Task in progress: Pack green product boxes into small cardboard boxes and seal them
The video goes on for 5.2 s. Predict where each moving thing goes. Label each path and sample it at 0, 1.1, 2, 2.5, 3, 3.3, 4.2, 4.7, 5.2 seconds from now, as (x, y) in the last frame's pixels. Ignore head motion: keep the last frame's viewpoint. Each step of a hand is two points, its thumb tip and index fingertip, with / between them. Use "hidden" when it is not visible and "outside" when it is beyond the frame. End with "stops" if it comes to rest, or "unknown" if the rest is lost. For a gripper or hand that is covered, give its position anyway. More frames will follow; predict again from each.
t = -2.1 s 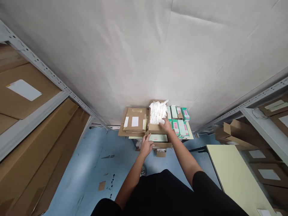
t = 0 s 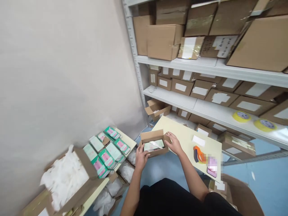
small cardboard box: (153, 144) (173, 130) (174, 131) (174, 131) (173, 132) (173, 132) (176, 134) stops
small white packet: (154, 144) (173, 128) (174, 129) (175, 129) hidden hidden hidden hidden hidden
orange and blue tape dispenser: (199, 155) (199, 155) (199, 155) (199, 155) (199, 155) (199, 155) (189, 139) (184, 131) (182, 133)
left hand: (148, 154)/(149, 154) (166, 126)/(165, 125) (167, 128)/(168, 126) (170, 127)/(174, 120) (170, 131)/(171, 127) (170, 132)/(170, 127) (170, 138)/(173, 130) (172, 137)/(173, 129) (174, 132)/(175, 127)
right hand: (166, 140)/(165, 135) (184, 136)/(189, 134) (180, 137)/(185, 136) (180, 139)/(185, 139) (180, 138)/(185, 140) (185, 139)/(189, 137) unknown

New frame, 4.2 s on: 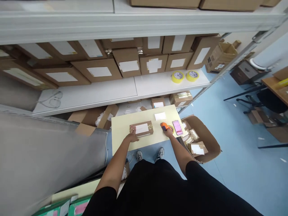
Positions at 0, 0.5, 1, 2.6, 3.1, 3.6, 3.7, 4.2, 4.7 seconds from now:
orange and blue tape dispenser: (154, 127) (146, 125) (145, 129) (145, 129) (143, 130) (142, 130) (142, 130) (141, 131) (166, 127)
left hand: (139, 141)/(135, 128) (140, 138)/(135, 127) (138, 134)/(136, 127) (118, 130)/(120, 130) (125, 133)/(127, 135) unknown

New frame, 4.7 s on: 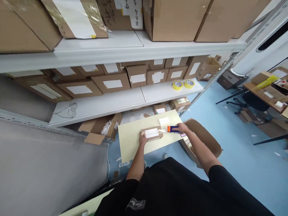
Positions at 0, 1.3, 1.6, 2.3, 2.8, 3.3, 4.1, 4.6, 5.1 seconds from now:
small cardboard box: (152, 134) (155, 135) (156, 133) (143, 133) (144, 138) (154, 134) (139, 137) stops
orange and blue tape dispenser: (173, 129) (157, 131) (163, 129) (149, 130) (143, 135) (173, 125) (143, 134) (151, 132) hidden
left hand: (145, 133)/(141, 132) (151, 128)/(150, 127) (151, 127)/(151, 127) (133, 129)/(134, 129) (137, 134)/(135, 133) (146, 132)/(143, 130) (129, 134)/(130, 135) (133, 135)/(132, 136) (133, 136)/(131, 136)
right hand: (171, 130)/(176, 130) (156, 131)/(162, 131) (163, 130)/(169, 130) (149, 130)/(155, 131) (141, 137)/(147, 133) (172, 126)/(176, 124) (143, 134)/(148, 132) (150, 133)/(155, 131) unknown

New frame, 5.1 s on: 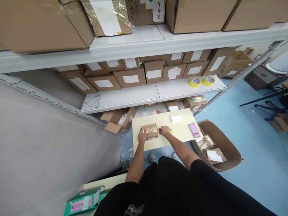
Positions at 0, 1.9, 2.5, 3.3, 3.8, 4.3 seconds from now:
small cardboard box: (150, 132) (158, 123) stops
white shipping label: (176, 119) (176, 119) (176, 119) (180, 113) (183, 112) (185, 112)
left hand: (145, 128)/(143, 128) (155, 134)/(154, 131) (170, 119)/(167, 115) (180, 116)/(178, 116) (185, 110)/(180, 112) unknown

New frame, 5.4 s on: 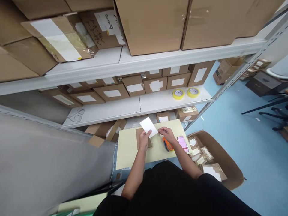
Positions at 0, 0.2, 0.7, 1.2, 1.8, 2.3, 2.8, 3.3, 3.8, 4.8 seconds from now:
white shipping label: (149, 127) (148, 127) (150, 127) (156, 134) (157, 134) (157, 134) (157, 133) (157, 133) (155, 135) (127, 130)
white label backing paper: hidden hidden hidden hidden hidden hidden hidden hidden (161, 129) (152, 128)
left hand: (152, 130)/(152, 129) (151, 130)/(150, 129) (153, 131)/(152, 129) (158, 135)/(159, 133) (157, 135)/(160, 133) (157, 136)/(159, 133) (157, 138)/(159, 133) (157, 139)/(159, 135) (152, 134)/(155, 134) (121, 133)/(125, 134)
right hand: (159, 130)/(159, 130) (158, 133)/(158, 134) (159, 133)/(160, 135) (158, 133)/(158, 135) (159, 132)/(158, 135) (159, 135)/(159, 135) (158, 136)/(158, 137) (158, 136)/(158, 138) (158, 137)/(159, 138) (154, 129)/(158, 131)

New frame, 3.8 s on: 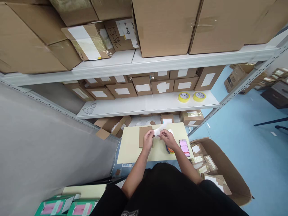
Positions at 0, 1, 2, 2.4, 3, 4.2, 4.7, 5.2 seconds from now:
small cardboard box: (144, 136) (144, 136) (144, 136) (144, 136) (144, 136) (146, 135) (138, 137) (138, 135)
white shipping label: (157, 132) (131, 125) (93, 141) (128, 132) (146, 137) (149, 139) (139, 136) (137, 135)
white label backing paper: (163, 127) (155, 126) (104, 140) hidden hidden hidden hidden hidden
left hand: (154, 131)/(157, 131) (126, 127)/(129, 129) (93, 145)/(97, 146) (128, 142)/(128, 140) (144, 141)/(143, 141) (149, 143)/(148, 138) (136, 139)/(134, 135) (136, 140)/(134, 132)
right hand: (160, 135)/(160, 136) (156, 126)/(160, 129) (105, 134)/(109, 136) (128, 136)/(131, 138) unknown

